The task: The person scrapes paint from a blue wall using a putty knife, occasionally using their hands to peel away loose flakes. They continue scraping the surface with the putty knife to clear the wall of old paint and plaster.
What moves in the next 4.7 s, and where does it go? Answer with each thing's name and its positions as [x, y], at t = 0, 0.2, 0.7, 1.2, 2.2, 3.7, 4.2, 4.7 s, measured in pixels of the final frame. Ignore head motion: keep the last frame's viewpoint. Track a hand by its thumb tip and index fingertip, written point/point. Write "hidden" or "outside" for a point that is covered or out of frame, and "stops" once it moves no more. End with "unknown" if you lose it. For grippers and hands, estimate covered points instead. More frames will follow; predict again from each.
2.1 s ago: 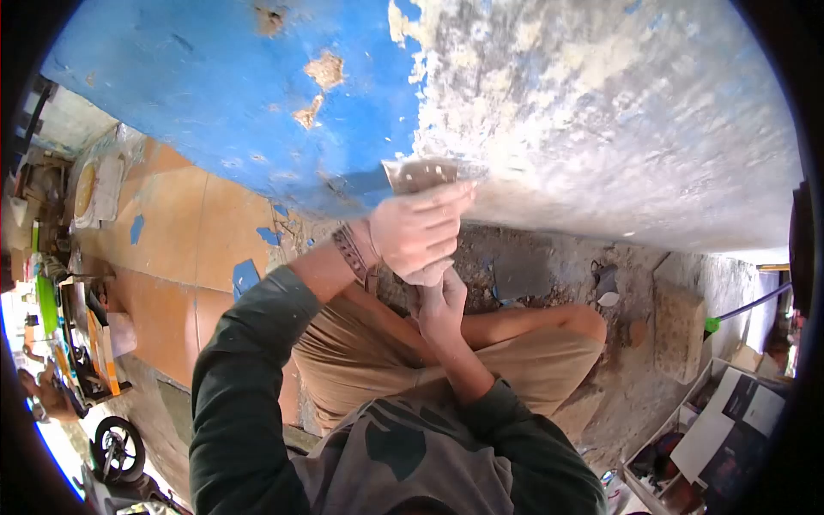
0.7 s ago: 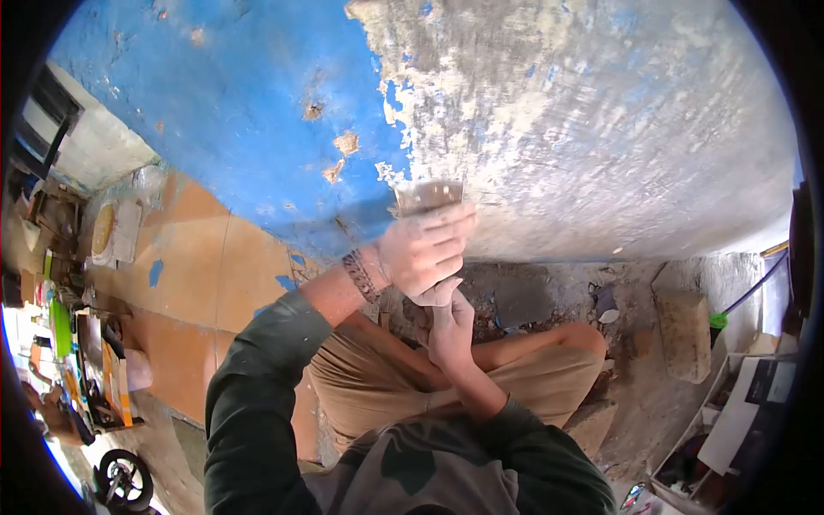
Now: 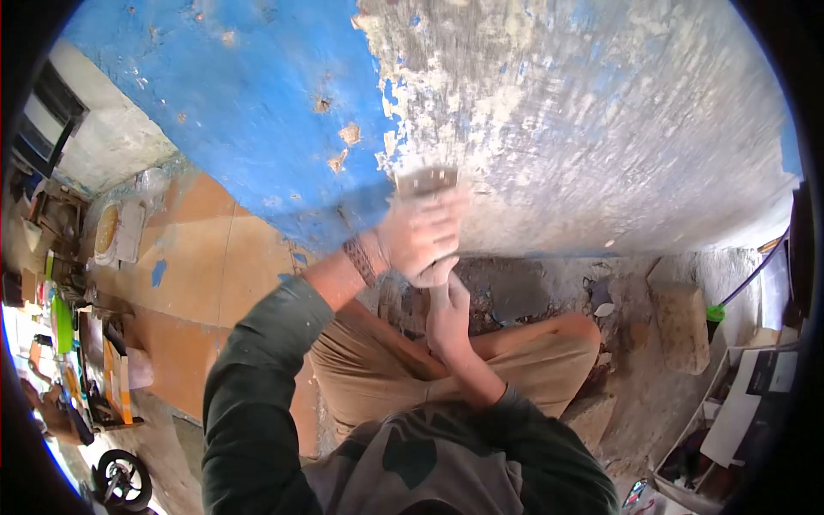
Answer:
metal putty knife with wooden handle: [426, 188] [423, 154] [427, 179] [427, 206] [429, 189] [421, 222] [415, 222] [414, 233]
left hand: [443, 248]/[437, 240] [446, 236]/[442, 220] [445, 259]/[440, 241] [439, 261]/[429, 255] [443, 238]/[443, 233] [411, 216]/[429, 224] [408, 219]/[428, 244] [415, 232]/[429, 258]
right hand: [440, 260]/[420, 278] [438, 248]/[416, 270] [436, 271]/[416, 277] [429, 288]/[419, 285] [445, 273]/[427, 277] [430, 277]/[415, 273] [428, 273]/[414, 268] [419, 292]/[405, 293]

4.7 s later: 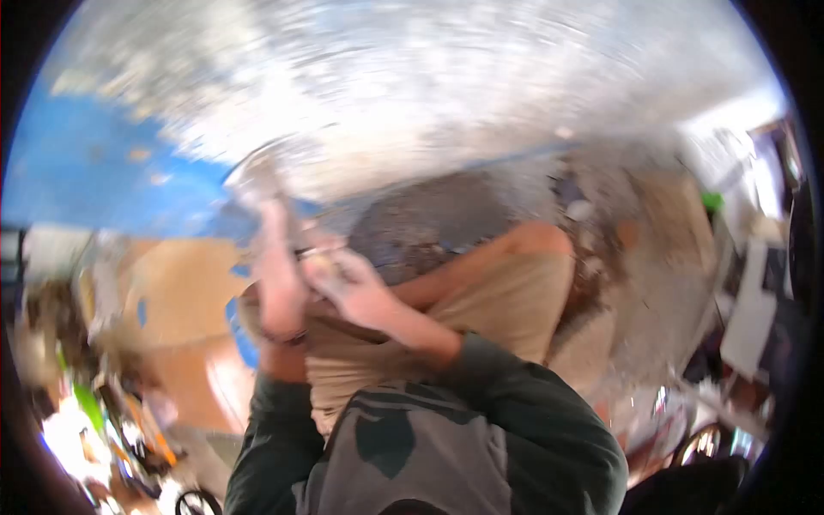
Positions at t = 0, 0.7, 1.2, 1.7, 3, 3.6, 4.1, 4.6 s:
metal putty knife with wooden handle: [278, 200] [547, 194] [469, 167] [291, 193] [275, 189] [269, 184] [255, 173] [254, 158]
left hand: [266, 203]/[305, 221] [261, 208]/[289, 207] [349, 208]/[364, 210] [278, 206]/[311, 200] [248, 170]/[283, 199] [238, 155]/[276, 193] [227, 151]/[266, 185] [223, 138]/[265, 186]
right hand: [307, 263]/[300, 265] [532, 177]/[532, 182] [411, 205]/[427, 194] [309, 252]/[306, 248] [284, 247]/[278, 240] [276, 243]/[271, 238] [265, 241]/[264, 242] [262, 233]/[262, 234]

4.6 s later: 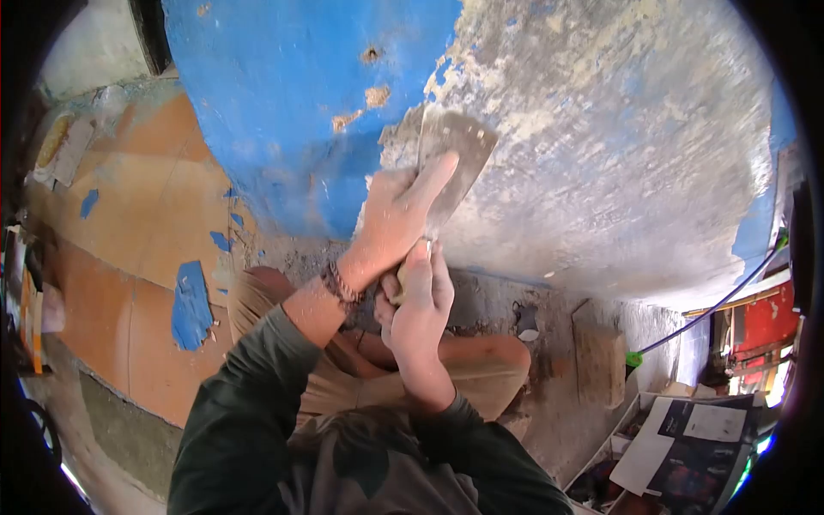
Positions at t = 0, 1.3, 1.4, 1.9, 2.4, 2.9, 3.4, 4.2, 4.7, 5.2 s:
metal putty knife with wooden handle: [451, 192] [464, 171] [457, 187] [487, 158] [489, 149] [431, 246] [454, 192] [404, 255] [399, 245] [399, 248]
left hand: [441, 160]/[425, 211] [464, 128]/[440, 187] [451, 142]/[430, 197] [481, 117]/[470, 161] [484, 100]/[464, 135] [427, 223]/[433, 250] [450, 148]/[452, 181] [394, 226]/[403, 251] [392, 219]/[401, 235] [394, 220]/[400, 236]
right hand: [422, 244]/[402, 242] [434, 229]/[408, 229] [432, 231]/[407, 232] [454, 216]/[427, 222] [466, 204]/[436, 213] [423, 290]/[407, 285] [441, 245]/[425, 215] [397, 294]/[392, 273] [387, 280]/[383, 256] [391, 278]/[388, 260]

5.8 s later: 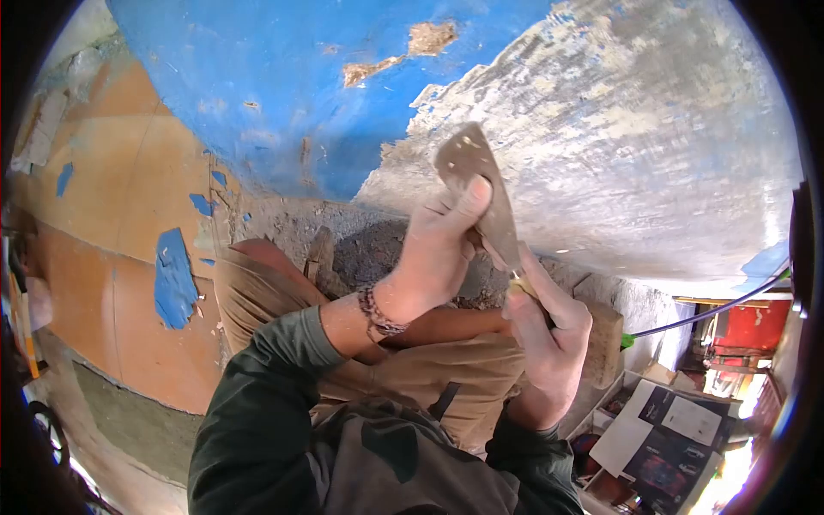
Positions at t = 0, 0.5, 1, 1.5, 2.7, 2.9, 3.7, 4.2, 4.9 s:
metal putty knife with wooden handle: [496, 219] [463, 211] [466, 217] [454, 218] [474, 217] [479, 219] [480, 216] [481, 212] [457, 230]
left hand: [475, 175]/[498, 198] [433, 167]/[464, 174] [445, 163]/[470, 189] [430, 174]/[458, 167] [450, 158]/[478, 187] [450, 155]/[477, 187] [448, 147]/[480, 168] [447, 139]/[484, 177] [441, 184]/[459, 216]
right hand: [506, 296]/[513, 249] [482, 277]/[489, 230] [477, 288]/[489, 239] [469, 285]/[478, 234] [486, 286]/[494, 241] [491, 288]/[500, 243] [490, 288]/[500, 238] [496, 286]/[502, 238] [474, 278]/[475, 245]

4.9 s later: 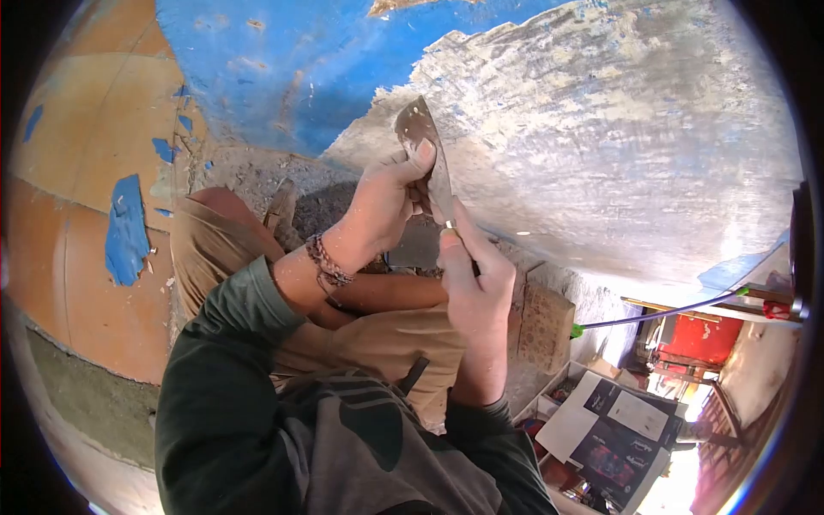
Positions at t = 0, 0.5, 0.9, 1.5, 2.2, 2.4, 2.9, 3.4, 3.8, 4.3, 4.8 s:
metal putty knife with wooden handle: [439, 187] [440, 190] [424, 186] [422, 191] [458, 182] [463, 183] [459, 194] [432, 170] [443, 181] [423, 179] [456, 282]
left hand: [430, 139]/[443, 173] [424, 147]/[440, 172] [407, 142]/[428, 164] [412, 146]/[425, 169] [441, 121]/[453, 171] [453, 127]/[460, 178] [458, 142]/[461, 185] [419, 117]/[436, 154] [428, 126]/[441, 168] [405, 125]/[424, 137] [489, 227]/[479, 232]
right hand: [452, 237]/[454, 205] [446, 232]/[453, 199] [434, 232]/[441, 198] [426, 238]/[439, 199] [460, 244]/[466, 207] [467, 247]/[476, 207] [465, 252]/[475, 216] [449, 222]/[454, 185] [450, 237]/[457, 198] [424, 236]/[442, 194] [424, 322]/[422, 327]

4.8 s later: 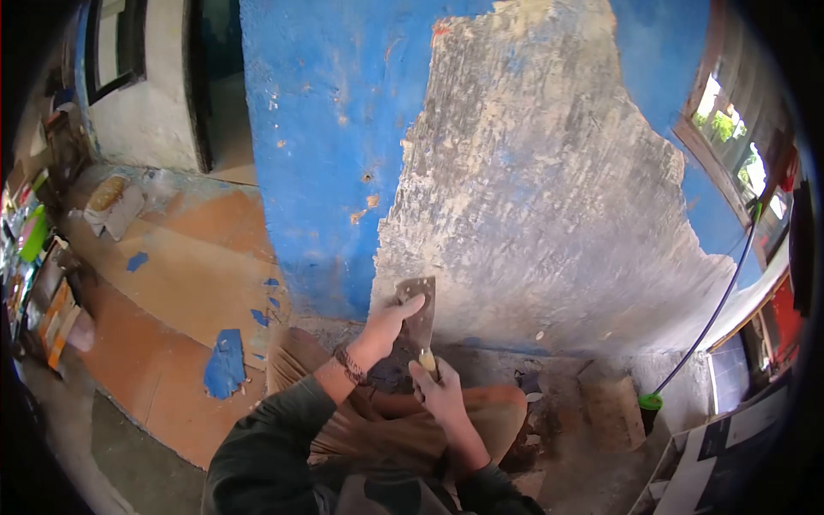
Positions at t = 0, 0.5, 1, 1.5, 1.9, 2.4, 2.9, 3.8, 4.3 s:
metal putty knife with wooden handle: [421, 330] [501, 230] [535, 221] [666, 221] [477, 266] [506, 189] [482, 194] [421, 246] [434, 278]
left hand: [420, 291]/[423, 299] [444, 133]/[417, 107] [441, 156]/[420, 67] [425, 168]/[428, 79] [397, 145]/[398, 75] [388, 153]/[385, 97] [394, 151]/[400, 112] [351, 186]/[345, 159] [344, 196]/[326, 171]
right hand: [412, 360]/[417, 370] [481, 283]/[487, 286] [504, 257]/[514, 265] [613, 227]/[602, 242] [453, 285]/[457, 299] [452, 203]/[452, 224] [426, 175]/[420, 197] [374, 239]/[371, 252] [390, 270]/[386, 286]

